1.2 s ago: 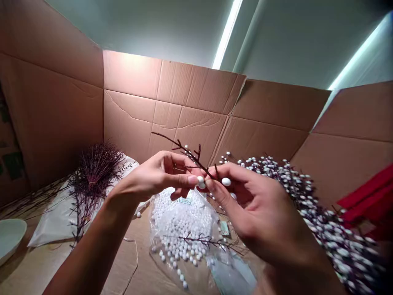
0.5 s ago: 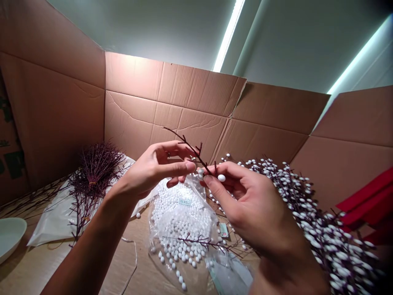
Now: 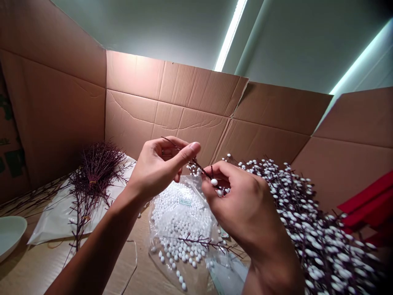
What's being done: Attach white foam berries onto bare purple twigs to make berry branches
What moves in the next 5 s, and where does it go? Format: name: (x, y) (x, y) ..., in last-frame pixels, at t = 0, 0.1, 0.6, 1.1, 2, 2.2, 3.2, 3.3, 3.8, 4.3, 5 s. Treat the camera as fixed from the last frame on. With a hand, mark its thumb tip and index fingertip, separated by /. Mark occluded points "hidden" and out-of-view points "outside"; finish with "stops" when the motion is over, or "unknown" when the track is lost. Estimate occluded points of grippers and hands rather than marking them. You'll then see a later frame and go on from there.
purple twig: (200, 168) (199, 168) (200, 162) (202, 164) (265, 165) (270, 165) (241, 170) (232, 170) (228, 168) stops
white foam berry: hidden hidden (209, 163) (216, 173) (248, 176) (253, 180) hidden hidden hidden hidden hidden
white foam berry: hidden hidden hidden hidden hidden hidden (200, 165) (204, 159) (214, 164) (217, 166) (220, 168)
left hand: (204, 146)/(197, 153) (198, 140)/(197, 154) (196, 143)/(199, 153) (187, 157)/(207, 162) (193, 258)/(199, 264) (191, 273)/(193, 259) (208, 169)/(201, 165) (212, 163)/(205, 157) (221, 174)/(216, 163) (226, 178)/(221, 164) (236, 177)/(221, 167)
right hand: (206, 179)/(203, 181) (202, 179)/(200, 179) (191, 184)/(205, 158) (198, 175)/(202, 171) (261, 161)/(249, 163) (263, 163)/(248, 165) (235, 166)/(225, 162) (226, 168)/(217, 167) (223, 173)/(222, 180) (222, 170)/(221, 180) (221, 171)/(225, 183)

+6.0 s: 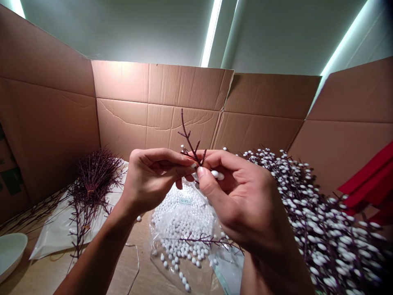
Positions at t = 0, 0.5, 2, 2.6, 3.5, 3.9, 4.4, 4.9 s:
purple twig: (200, 166) (201, 166) (203, 165) (203, 165) (202, 163) (201, 163) (200, 163) (218, 167)
white foam berry: (193, 166) (195, 166) (196, 163) (197, 163) (196, 160) (195, 162) (194, 162) (210, 161)
left hand: (206, 172)/(195, 165) (207, 170)/(195, 166) (201, 166)/(200, 160) (208, 172)/(199, 161) (203, 166)/(199, 159) (201, 166)/(197, 161) (203, 166)/(198, 161) (198, 162)/(192, 171)
right hand: (195, 169)/(197, 181) (196, 168)/(199, 181) (199, 169)/(192, 168) (198, 168)/(198, 174) (199, 168)/(195, 168) (197, 169)/(194, 168) (196, 168)/(193, 168) (211, 166)/(207, 165)

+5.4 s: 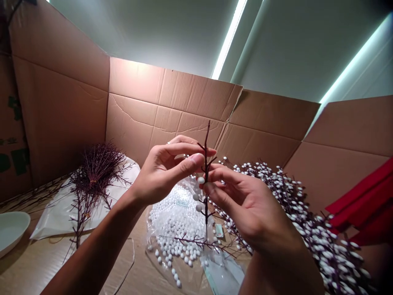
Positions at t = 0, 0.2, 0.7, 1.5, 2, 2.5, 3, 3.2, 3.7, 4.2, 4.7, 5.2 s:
purple twig: (206, 176) (201, 181) (194, 170) (216, 164) (234, 168) (240, 171) (244, 172) (237, 176) (232, 177) (229, 175) (228, 174) (226, 172)
white foam berry: (201, 180) (198, 187) (200, 171) (222, 167) (242, 172) (249, 175) (253, 178) (246, 183) (241, 183) (239, 182) (238, 180) (235, 178)
left hand: (206, 159)/(219, 153) (206, 162)/(214, 159) (205, 152)/(198, 150) (207, 168)/(198, 190) (197, 278)/(205, 265) (189, 264)/(196, 255) (217, 174)/(211, 163) (223, 180)/(220, 168) (219, 177)/(217, 168) (217, 177)/(217, 169) (218, 174)/(216, 166) (216, 172)/(214, 166)
right hand: (198, 187)/(199, 189) (195, 193)/(188, 187) (194, 176)/(196, 169) (207, 163)/(207, 167) (224, 168)/(225, 171) (230, 172)/(230, 176) (230, 172)/(231, 175) (226, 176)/(229, 182) (221, 180)/(224, 183) (218, 179)/(221, 182) (218, 179)/(218, 176) (215, 180)/(216, 175)

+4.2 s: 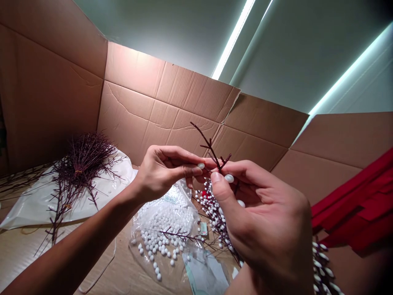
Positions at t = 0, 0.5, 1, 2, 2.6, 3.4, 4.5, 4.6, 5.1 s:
purple twig: (220, 170) (220, 170) (218, 168) (216, 166) (217, 166) (215, 165) (216, 166) (217, 165) (214, 164)
white foam berry: (229, 179) (228, 177) (226, 175) (224, 173) (223, 172) (223, 172) (224, 172) (225, 171) (221, 171)
left hand: (207, 173)/(209, 164) (209, 169)/(208, 161) (207, 168)/(206, 161) (208, 168)/(204, 159) (208, 167)/(204, 159) (207, 165)/(202, 159) (209, 167)/(204, 163) (209, 165)/(206, 159) (206, 164)/(205, 157)
right hand: (208, 175)/(211, 177) (209, 175)/(209, 171) (205, 176)/(207, 170) (205, 171)/(206, 171) (205, 170)/(205, 169) (205, 168)/(206, 168) (206, 170)/(205, 166) stops

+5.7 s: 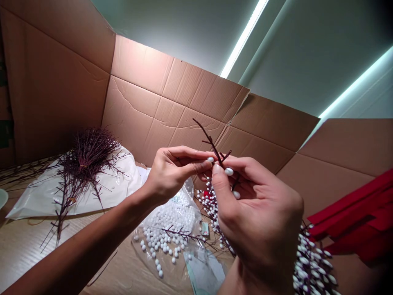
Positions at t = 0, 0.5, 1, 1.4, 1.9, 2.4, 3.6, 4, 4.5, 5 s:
purple twig: (221, 164) (220, 164) (220, 164) (223, 162) (222, 162) (228, 163) (202, 156) (199, 151) (209, 156) (220, 163)
white foam berry: (210, 160) (210, 160) (209, 159) (212, 157) (210, 159) (219, 157) (197, 158) (209, 153) (221, 156) (230, 165)
left hand: (218, 166)/(214, 157) (216, 167)/(212, 157) (217, 165)/(213, 157) (217, 162)/(217, 155) (217, 160)/(216, 156) (227, 168)/(218, 151) (213, 142)/(202, 147) (206, 129)/(200, 145) (213, 153)/(209, 151) (221, 167)/(215, 166)
right hand: (211, 170)/(211, 165) (210, 169)/(211, 164) (211, 169)/(210, 164) (212, 166)/(212, 165) (213, 165)/(212, 164) (213, 166)/(215, 155) (197, 161)/(210, 149) (197, 159)/(201, 151) (203, 157)/(208, 156) (211, 162)/(211, 164)

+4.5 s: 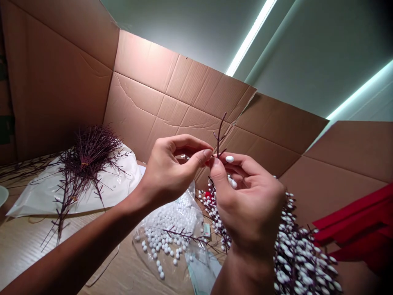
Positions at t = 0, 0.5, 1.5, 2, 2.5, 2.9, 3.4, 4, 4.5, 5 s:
purple twig: (217, 158) (227, 166) (244, 172) (240, 170) (234, 171) (230, 172) (224, 166) stops
white foam berry: (230, 159) (239, 168) (255, 175) (250, 173) (244, 174) (240, 174) (235, 170) (236, 175) stops
left hand: (222, 156)/(218, 153) (229, 170)/(223, 169) (171, 249)/(175, 243) (172, 256)/(177, 247) (187, 263)/(189, 261) (198, 226)/(204, 229) (215, 159)/(213, 158) (220, 160)/(216, 157) stops
right hand: (210, 159)/(215, 158) (218, 165)/(218, 167) (236, 173)/(239, 177) (231, 171)/(235, 175) (227, 172)/(227, 172) (223, 172)/(224, 173) (217, 169)/(221, 168) stops

